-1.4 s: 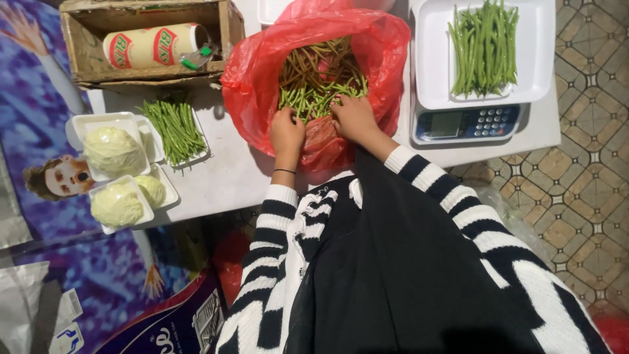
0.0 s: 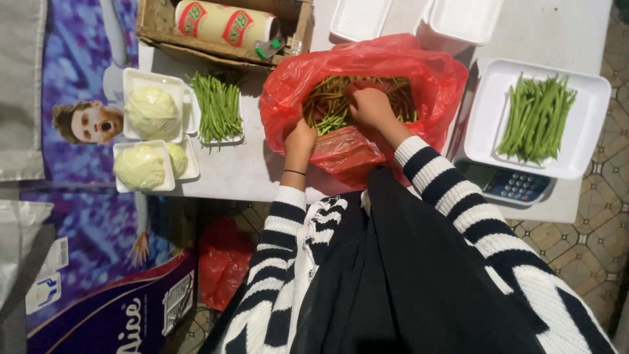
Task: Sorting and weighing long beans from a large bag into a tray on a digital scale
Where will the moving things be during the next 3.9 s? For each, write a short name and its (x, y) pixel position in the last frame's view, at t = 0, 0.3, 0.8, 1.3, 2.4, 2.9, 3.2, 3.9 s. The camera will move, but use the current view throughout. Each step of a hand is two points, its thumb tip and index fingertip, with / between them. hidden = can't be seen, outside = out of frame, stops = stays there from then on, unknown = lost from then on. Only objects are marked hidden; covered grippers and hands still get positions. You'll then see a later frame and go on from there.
single green bean: hidden hidden hidden (340, 121) (582, 115) (572, 120) (571, 119) (575, 117)
left hand: (315, 124)/(307, 118) (307, 128)/(301, 123) (313, 128)/(304, 123) (337, 126)/(331, 123) (320, 126)/(319, 126) (315, 133)/(308, 130) (314, 135)/(311, 132) (318, 134)/(316, 132)
right hand: (344, 105)/(352, 97) (324, 108)/(312, 93) (348, 113)/(335, 105) (342, 126)/(332, 114) (567, 137)/(566, 137) (563, 134)/(569, 127) (561, 132)/(571, 125) (567, 130)/(576, 120)

